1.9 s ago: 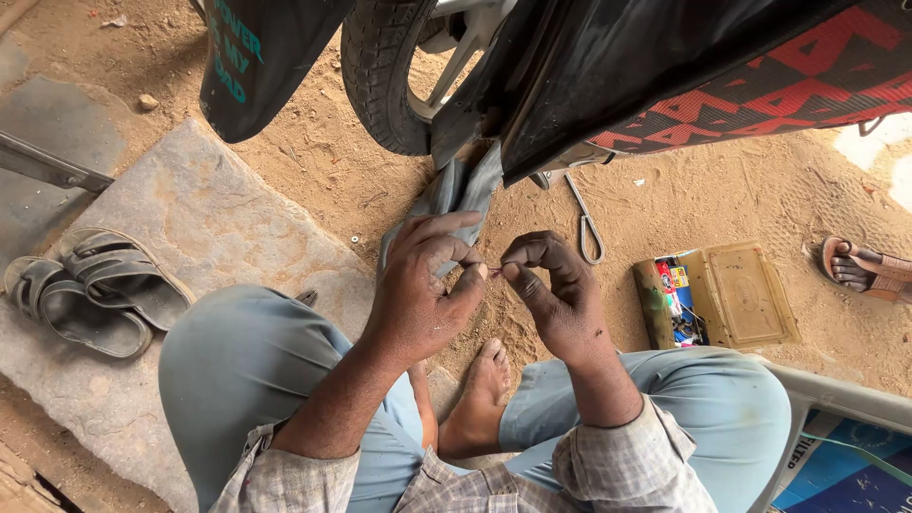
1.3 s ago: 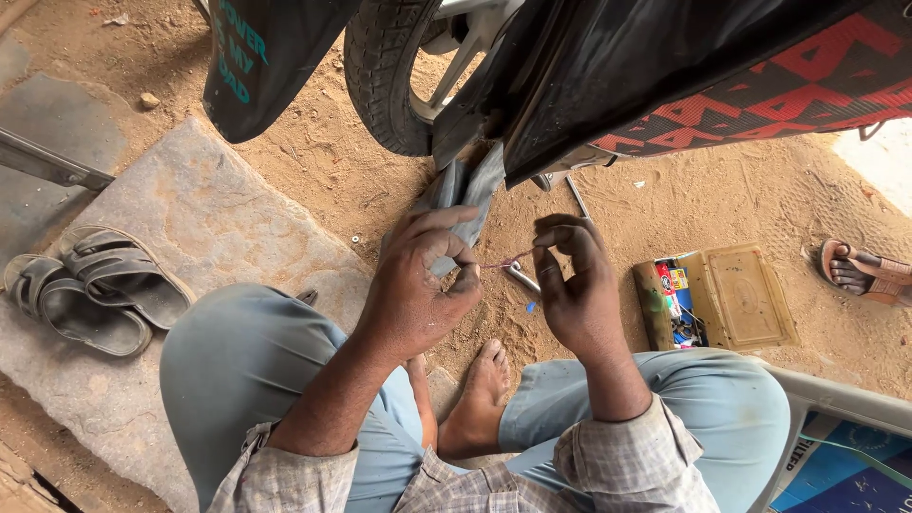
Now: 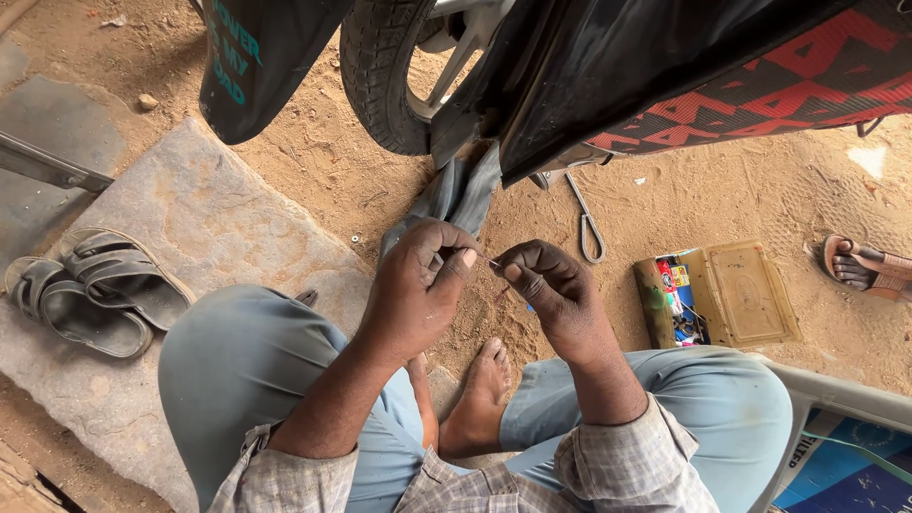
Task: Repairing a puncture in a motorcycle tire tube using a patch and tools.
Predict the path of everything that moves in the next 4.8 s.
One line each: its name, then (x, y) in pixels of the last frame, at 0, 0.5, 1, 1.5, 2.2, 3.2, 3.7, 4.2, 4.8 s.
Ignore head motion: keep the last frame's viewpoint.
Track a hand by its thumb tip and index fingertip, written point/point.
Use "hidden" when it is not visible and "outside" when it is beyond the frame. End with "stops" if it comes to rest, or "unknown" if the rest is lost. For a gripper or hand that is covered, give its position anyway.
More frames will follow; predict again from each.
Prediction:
sewing needle with red thread: (492, 264) (493, 255) (482, 251) (486, 247) (490, 262) (505, 263) (506, 265) stops
left hand: (469, 255)/(468, 248) (464, 255)/(460, 249) (456, 251)/(463, 244) (468, 249)/(476, 247) (470, 251)/(472, 231) (489, 264)/(493, 260) (472, 263)/(466, 255) (492, 272)/(488, 275) (505, 276)/(498, 270)
right hand: (511, 271)/(504, 272) (525, 258)/(523, 260) (505, 271)/(508, 266) (552, 241)/(583, 197) (510, 262)/(512, 258) (521, 260)/(520, 266) (523, 262)/(526, 266) (524, 261)/(528, 264) (521, 272)/(529, 270)

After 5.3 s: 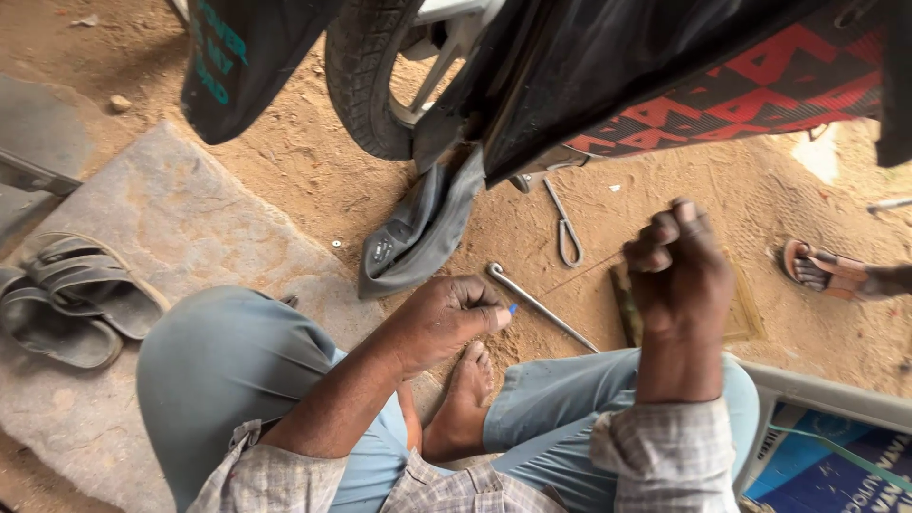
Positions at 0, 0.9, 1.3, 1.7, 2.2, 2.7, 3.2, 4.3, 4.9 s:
sewing needle with red thread: (584, 271) (625, 278) (628, 278) (680, 248) (525, 290) (606, 266) (612, 256) hidden (618, 275)
left hand: (507, 318)/(502, 323) (520, 327)/(522, 337) (513, 322)/(516, 332) (434, 296)/(422, 267) (525, 305)/(516, 301) (511, 310)/(515, 321) (487, 283)/(493, 291) (327, 208)/(331, 198) (485, 343)/(492, 339)
right hand: (693, 207)/(681, 209) (786, 203)/(777, 208) (792, 208)/(783, 211) (759, 202)/(750, 199) (534, 273)/(528, 276) (743, 197)/(732, 198) (750, 206)/(742, 208) (737, 314)/(709, 311) (766, 218)/(758, 222)

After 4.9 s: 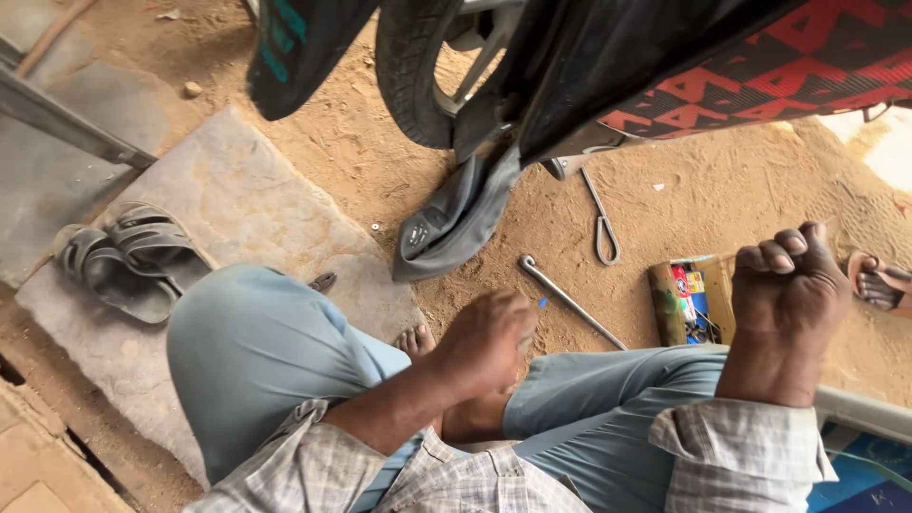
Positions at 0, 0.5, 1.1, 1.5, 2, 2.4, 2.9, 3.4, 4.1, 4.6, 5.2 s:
grey rubber inner tube: (459, 214) (459, 214) (459, 214) (459, 214) (459, 214) (459, 214) (454, 230) (484, 241) (526, 237) (509, 213) (607, 204)
sewing needle with red thread: (656, 278) (659, 261) (637, 252) (601, 241) (612, 236) (644, 243) hidden hidden (515, 366) (498, 374) (569, 325)
left hand: (514, 336)/(520, 333) (525, 300)/(499, 295) (471, 260)/(469, 248) (404, 240)/(399, 242) (414, 231)/(404, 233) (439, 227)/(432, 221) (425, 259)/(395, 243) (498, 280)/(499, 268) (473, 222)/(506, 223) (476, 247)/(504, 244) (517, 300)/(550, 275)
right hand: (825, 228)/(816, 233) (812, 225)/(802, 232) (792, 226)/(781, 231) (767, 221)/(755, 233) (764, 223)/(757, 228) (756, 221)/(742, 225) (611, 257)/(610, 254) (504, 313)/(517, 300) (516, 378)/(518, 364) (500, 385)/(502, 369) (586, 337)/(585, 329)

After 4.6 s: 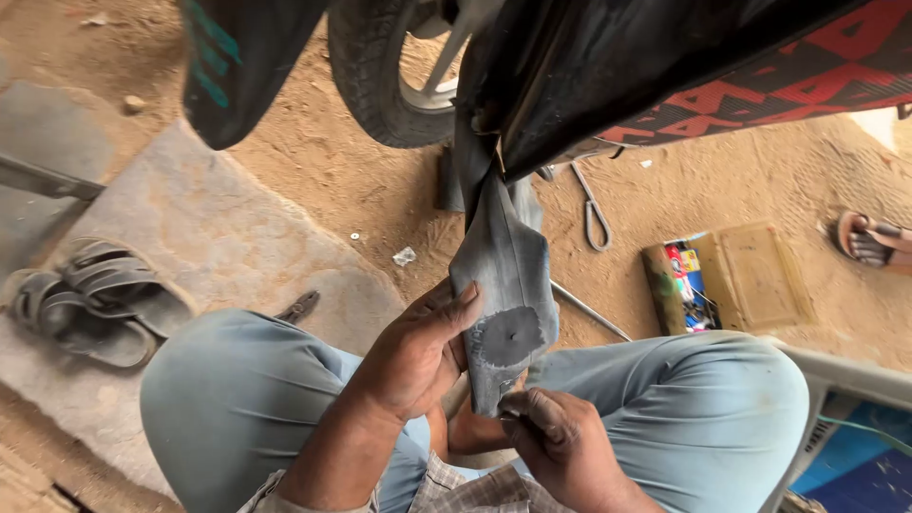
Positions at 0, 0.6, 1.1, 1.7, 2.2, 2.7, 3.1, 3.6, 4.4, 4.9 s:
grey rubber inner tube: (502, 278) (630, 280) (595, 310) (563, 316) (565, 310) (551, 298) (548, 302) (545, 301) (542, 304) (534, 314)
sewing needle with red thread: (506, 412) (577, 355) (537, 329) (535, 324) (537, 322) (545, 320) (539, 320) (534, 320) stops
left hand: (469, 289)/(499, 279) (519, 338)/(552, 308) (497, 319)/(527, 293) (499, 322)/(523, 313) (496, 320)/(523, 306) (487, 318)/(508, 313) (493, 321)/(517, 312) (487, 319)/(510, 309) (492, 317)/(516, 300) (498, 323)/(522, 307)
right hand: (509, 423)/(509, 407) (596, 368)/(595, 358) (545, 351)/(542, 348) (542, 343)/(538, 342) (546, 338)/(535, 337) (569, 330)/(562, 328) (554, 337)/(549, 336) (551, 335)/(546, 331) (542, 334)/(531, 332) (540, 334)/(530, 332)

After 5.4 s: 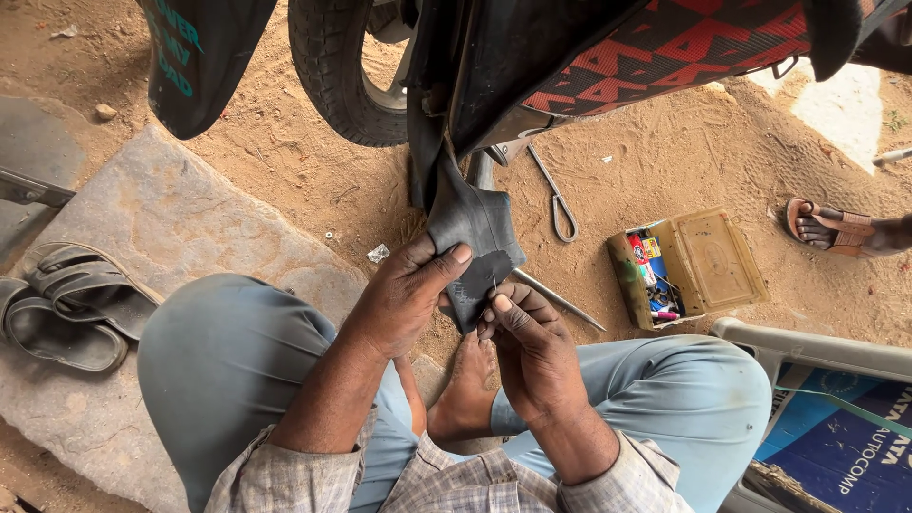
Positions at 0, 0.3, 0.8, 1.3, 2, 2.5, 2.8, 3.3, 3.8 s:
sewing needle with red thread: (494, 285) (495, 285) (499, 282) (496, 281) (516, 283) (534, 254) (541, 274) (661, 225) (686, 215)
left hand: (464, 251)/(479, 252) (463, 251)/(479, 250) (467, 254)/(486, 260) (465, 254)/(484, 256) (476, 262)/(492, 254) (484, 266)/(490, 271) (480, 265)/(488, 271) (480, 270)/(482, 279) (481, 268)/(486, 279)
right hand: (505, 301)/(496, 297) (505, 299)/(498, 298) (508, 298)/(499, 299) (508, 296)/(499, 307) (521, 293)/(521, 289) (541, 250)/(542, 250) (582, 220)/(571, 223) (905, 126)/(878, 151) outside

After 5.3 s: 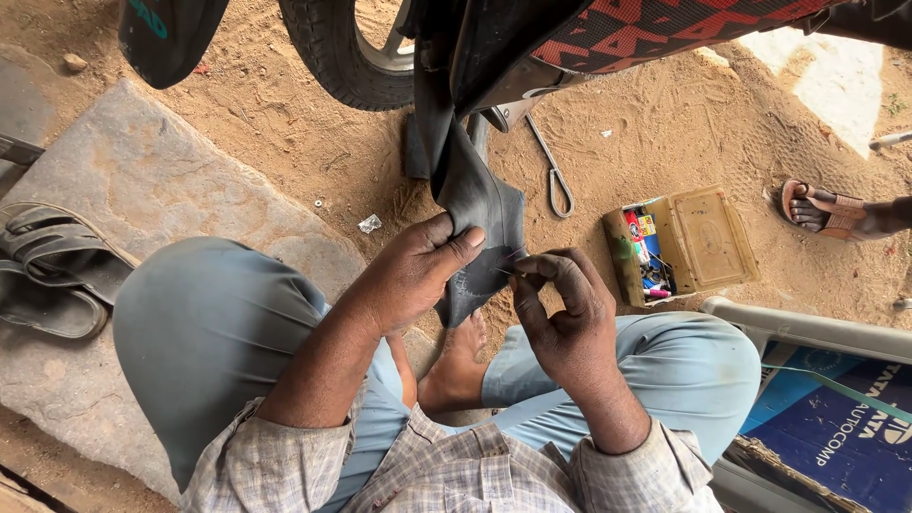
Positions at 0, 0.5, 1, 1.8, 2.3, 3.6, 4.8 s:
grey rubber inner tube: (476, 207) (471, 203) (464, 201) (461, 200) (460, 198) (456, 196) (451, 199)
sewing needle with red thread: (507, 271) (493, 257) (488, 263) (484, 266) (488, 272) (486, 278) (479, 285)
left hand: (477, 236)/(490, 240) (474, 245)/(490, 247) (467, 274)/(478, 261) (467, 284)/(475, 247) (472, 286)/(474, 248) (463, 266)/(464, 261) (473, 241)/(473, 232)
right hand: (513, 283)/(520, 268) (505, 263)/(506, 238) (498, 251)/(488, 245) (492, 252)/(484, 245) (496, 255)/(482, 247) (487, 262)/(486, 257) (474, 306)/(491, 300)

